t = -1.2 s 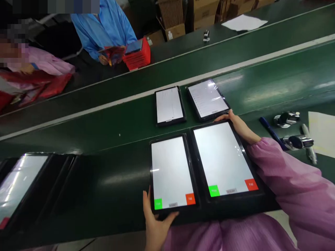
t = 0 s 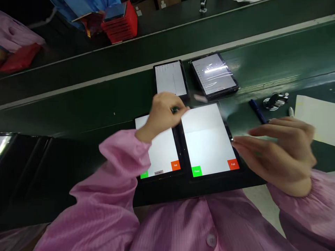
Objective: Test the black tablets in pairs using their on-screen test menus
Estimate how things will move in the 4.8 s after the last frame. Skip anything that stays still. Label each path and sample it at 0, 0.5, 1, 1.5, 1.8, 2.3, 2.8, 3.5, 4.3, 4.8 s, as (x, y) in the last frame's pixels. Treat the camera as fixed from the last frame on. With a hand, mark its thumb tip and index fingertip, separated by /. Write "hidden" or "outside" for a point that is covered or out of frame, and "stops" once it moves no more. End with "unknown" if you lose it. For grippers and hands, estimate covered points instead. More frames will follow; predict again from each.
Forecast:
clear screen film: (203, 115) (190, 95) (180, 65) (182, 72) (201, 96) (202, 137) (209, 150) (208, 140) stops
clear screen film: (159, 148) (159, 148) (159, 148) (159, 148) (159, 148) (159, 148) (159, 148) (159, 148) (159, 148) (151, 124)
left hand: (186, 112)/(184, 115) (168, 102)/(166, 108) (167, 85)/(167, 90) (167, 89)/(169, 96) (183, 129)/(180, 126) (146, 108)/(148, 115) (153, 112)/(155, 115) (133, 138)/(136, 135) (137, 179)/(141, 183) (114, 120)/(112, 123)
right hand: (231, 140)/(232, 142) (229, 171)/(241, 153) (230, 156)/(237, 143) (218, 132)/(225, 119) (228, 101)/(220, 103) (210, 157)/(204, 158) (235, 170)/(222, 174) (192, 126)/(183, 117) (230, 128)/(222, 123) (192, 127)/(188, 128)

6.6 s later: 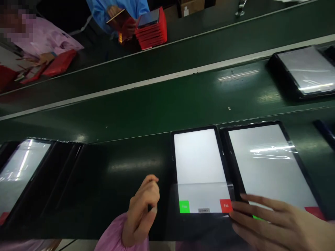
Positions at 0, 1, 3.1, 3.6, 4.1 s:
black tablet: (272, 171) (272, 171) (247, 166) (242, 162) (240, 165)
clear screen film: (199, 199) (198, 167) hidden hidden hidden
left hand: (153, 203)/(156, 212) (175, 225)/(180, 204) unknown
right hand: (263, 244)/(232, 231) (293, 239)/(272, 219) (267, 106)/(245, 119) (253, 110)/(243, 117) (258, 105)/(250, 110)

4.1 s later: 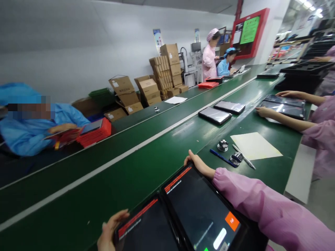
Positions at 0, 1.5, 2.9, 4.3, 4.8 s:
black tablet: (202, 209) (209, 207) (209, 207) (205, 203) hidden
right hand: (180, 155)/(180, 158) (175, 196)/(175, 190) (198, 162)/(192, 157) (196, 160)/(191, 157) unknown

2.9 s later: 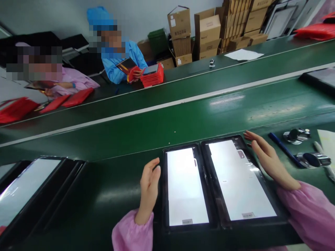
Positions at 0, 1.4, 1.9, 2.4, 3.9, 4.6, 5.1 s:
black tablet: (186, 186) (186, 183) (187, 190) (172, 132) (211, 116) stops
black tablet: (239, 179) (239, 176) hidden hidden (242, 108) stops
clear screen film: hidden hidden hidden (236, 177) (240, 207) (227, 160) (216, 136)
left hand: (157, 164)/(156, 160) (163, 160)/(161, 149) (160, 186)/(166, 186) (159, 129)/(160, 135) (216, 232)/(231, 231) (183, 203)/(161, 171) (181, 218)/(151, 203)

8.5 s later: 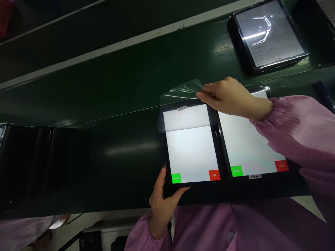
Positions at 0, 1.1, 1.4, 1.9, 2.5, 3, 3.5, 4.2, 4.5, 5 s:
clear screen film: (183, 106) (191, 147) stops
left hand: (183, 185)/(161, 167) (185, 202)/(169, 188) (180, 190)/(163, 171) (179, 189)/(165, 161) (162, 101)/(172, 106) (174, 104)/(177, 108) (177, 108)/(177, 108) (179, 107)/(181, 107) (166, 113)/(164, 107) (172, 171)/(161, 155)
right hand: (194, 96)/(214, 102) (250, 185)/(236, 177) (265, 171)/(254, 167) (281, 149)/(280, 137) (267, 75)/(236, 95) (258, 79)/(239, 97) (257, 84)/(239, 98) (256, 86)/(242, 99) (273, 91)/(262, 97) (261, 175)/(249, 176)

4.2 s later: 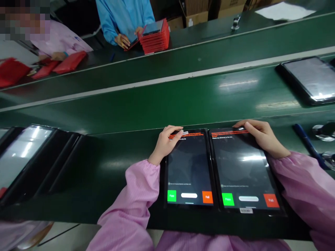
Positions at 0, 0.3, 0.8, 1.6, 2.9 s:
left hand: (182, 131)/(184, 130) (171, 134)/(171, 129) (168, 189)/(161, 171) (175, 142)/(177, 134) (160, 150)/(158, 141)
right hand: (241, 123)/(234, 130) (252, 128)/(247, 131) (249, 203)/(238, 202) (213, 140)/(215, 136) (252, 127)/(246, 120)

